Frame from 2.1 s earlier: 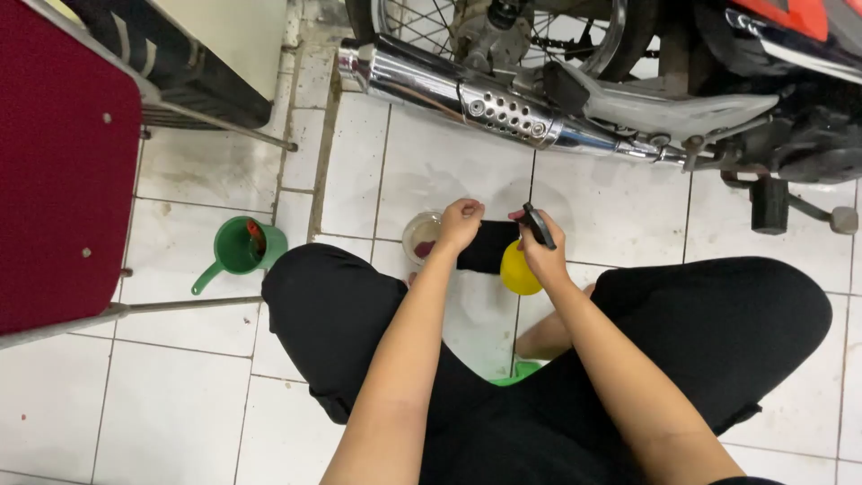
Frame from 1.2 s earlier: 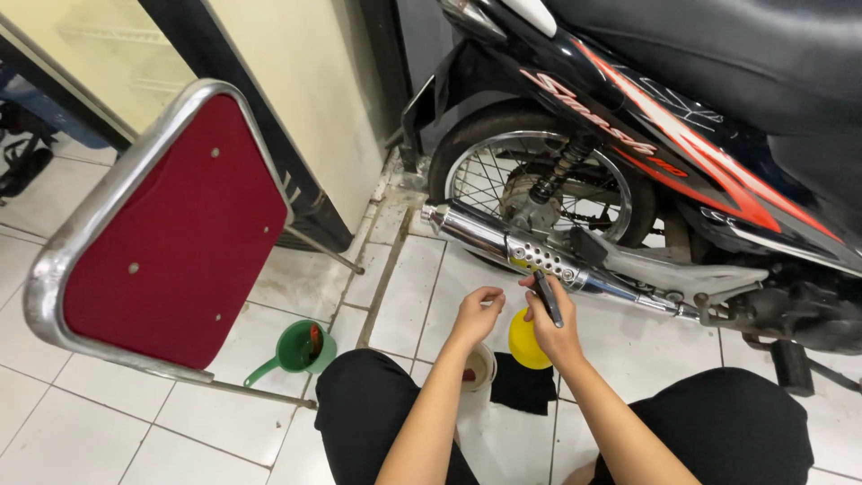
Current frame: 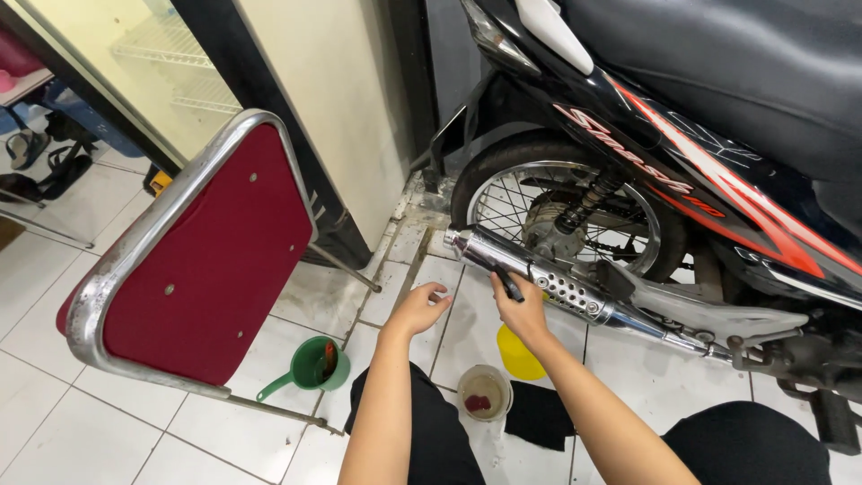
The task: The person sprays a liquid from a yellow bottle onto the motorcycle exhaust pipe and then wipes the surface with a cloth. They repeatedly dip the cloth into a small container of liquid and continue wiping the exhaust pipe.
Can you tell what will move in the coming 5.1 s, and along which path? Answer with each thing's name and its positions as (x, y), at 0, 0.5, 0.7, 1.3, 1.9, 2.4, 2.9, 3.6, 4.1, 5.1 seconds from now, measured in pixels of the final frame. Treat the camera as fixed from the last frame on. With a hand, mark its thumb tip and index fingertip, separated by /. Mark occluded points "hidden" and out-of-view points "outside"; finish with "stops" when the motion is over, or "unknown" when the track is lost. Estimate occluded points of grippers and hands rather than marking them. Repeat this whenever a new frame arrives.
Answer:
yellow spray bottle with black trigger: (520, 344) (518, 351) (520, 356) (529, 364) (534, 367) (541, 377) (548, 382) (558, 388) (565, 395) (585, 409)
left hand: (450, 299)/(445, 292) (448, 297)/(444, 291) (448, 297)/(444, 291) (449, 297)/(443, 291) (449, 298)/(444, 292) (450, 298)/(443, 292) (449, 297)/(442, 293) (450, 298)/(443, 292) (454, 296)/(447, 289) (477, 293)/(470, 287)
right hand: (494, 275)/(492, 295) (491, 282)/(490, 303) (490, 286)/(490, 309) (506, 293)/(504, 316) (517, 295)/(513, 319) (526, 307)/(521, 331) (538, 311)/(531, 333) (551, 318)/(543, 341) (561, 325)/(551, 345) (590, 338)/(578, 359)

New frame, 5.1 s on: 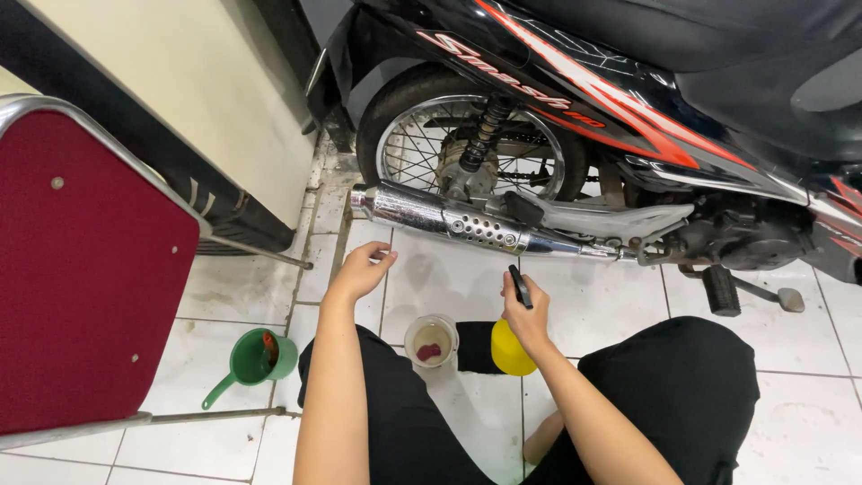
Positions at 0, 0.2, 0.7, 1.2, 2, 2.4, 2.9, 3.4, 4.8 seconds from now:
yellow spray bottle with black trigger: (515, 339) (516, 341) (520, 344) (524, 344) (538, 350) (538, 350) (536, 348) (515, 338) (430, 310)
left hand: (394, 253)/(389, 247) (395, 253)/(390, 248) (396, 254)/(390, 249) (396, 254)/(389, 249) (396, 256)/(389, 252) (392, 258)/(386, 253) (391, 258)/(385, 253) (382, 262)/(375, 256) (355, 268)/(355, 264)
right hand: (509, 272)/(502, 295) (512, 272)/(504, 293) (516, 275)/(508, 296) (524, 276)/(516, 299) (544, 282)/(534, 302) (556, 284)/(544, 304) (565, 285)/(550, 302) (509, 273)/(502, 294) (395, 245)/(399, 265)

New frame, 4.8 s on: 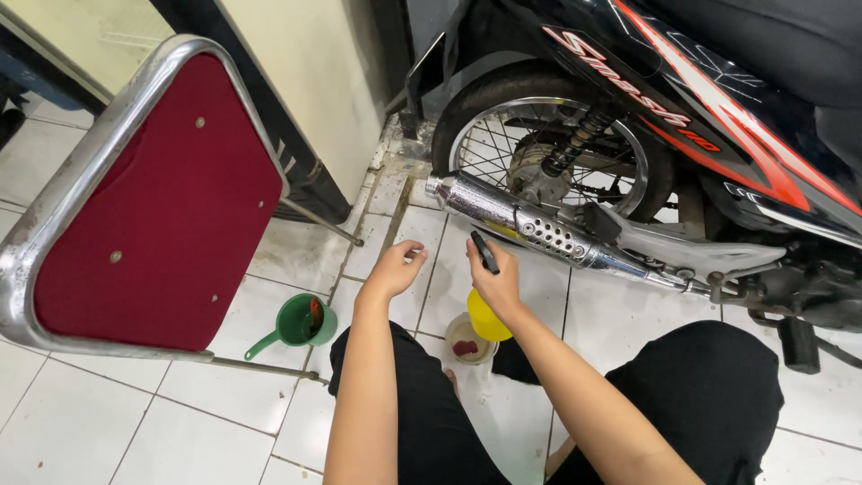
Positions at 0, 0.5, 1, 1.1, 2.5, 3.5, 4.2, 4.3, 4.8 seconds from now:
yellow spray bottle with black trigger: (490, 306) (492, 302) (517, 321) (523, 325) (589, 367) (577, 365) stops
left hand: (424, 252)/(422, 248) (430, 251)/(425, 246) (432, 253)/(427, 247) (433, 252)/(427, 246) (468, 256)/(458, 248) (462, 254)/(454, 246) (440, 262)/(431, 251) (440, 261)/(431, 251) (450, 255)/(441, 241)
right hand: (471, 236)/(469, 256) (478, 239)/(474, 253) (506, 264)/(500, 275) (514, 269)/(508, 279) (598, 320)/(593, 328) (569, 399)/(606, 386) (460, 350)/(465, 344) (457, 354)/(459, 344) (473, 344)/(470, 331)

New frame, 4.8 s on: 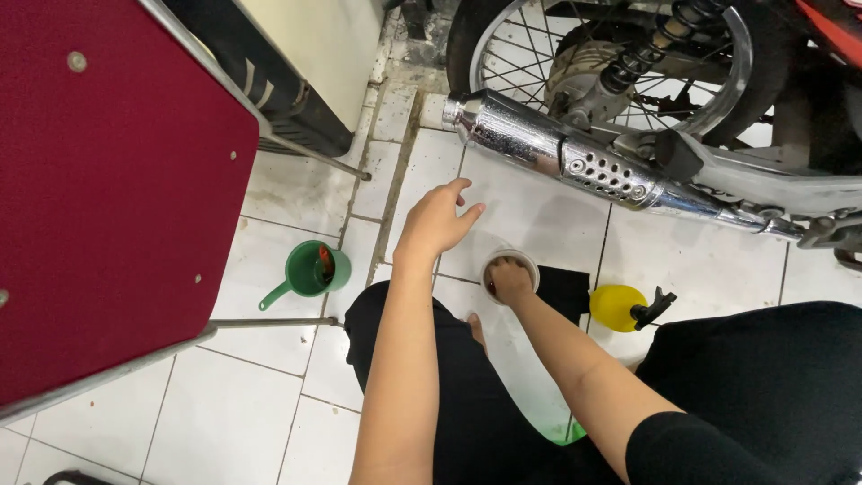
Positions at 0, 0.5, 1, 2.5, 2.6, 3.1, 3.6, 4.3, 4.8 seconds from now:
small dark red cloth: (493, 286) (495, 275) (510, 277) (524, 221) (522, 204) (494, 88) (468, 108) (465, 90) (495, 82)
left hand: (478, 205)/(466, 185) (477, 206)/(465, 185) (476, 212)/(464, 192) (480, 220)/(466, 199) (482, 221)/(470, 201) (553, 284)/(547, 259) (563, 265)/(551, 246) stops
right hand: (499, 285)/(495, 271) (492, 281)/(495, 278) (501, 289)/(501, 272) (507, 235)/(511, 210) (504, 219)/(512, 189) (485, 90)/(475, 80) (467, 107)/(455, 100) (460, 89)/(451, 87) (487, 81)/(480, 76)

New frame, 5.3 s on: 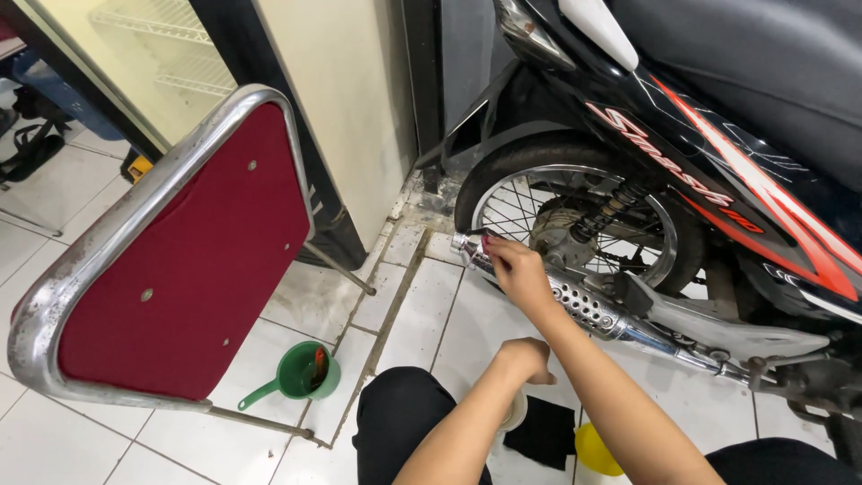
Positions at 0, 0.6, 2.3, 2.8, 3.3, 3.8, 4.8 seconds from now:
right hand: (491, 254)/(482, 248) (491, 237)/(485, 230) (501, 252)/(493, 244) (502, 239)/(493, 231) (497, 233)/(487, 226) (497, 238)/(487, 234) (499, 244)/(489, 232)

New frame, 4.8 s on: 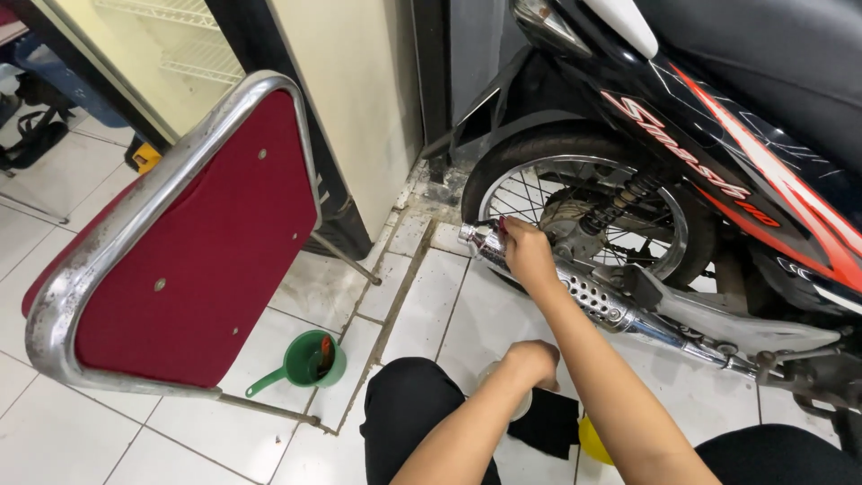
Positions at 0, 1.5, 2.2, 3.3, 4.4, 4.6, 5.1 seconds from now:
small dark red cloth: (504, 225) (508, 238) (518, 241) (515, 241) (504, 237) (522, 242) (537, 249)
left hand: (561, 386)/(547, 367) (567, 407)/(553, 378) (559, 396)/(545, 373) stops
right hand: (509, 239)/(499, 227) (519, 251)/(506, 232) (527, 258)/(514, 238) (528, 260)/(516, 240) (520, 252)/(502, 236) (533, 250)/(513, 239) (542, 266)/(528, 250)

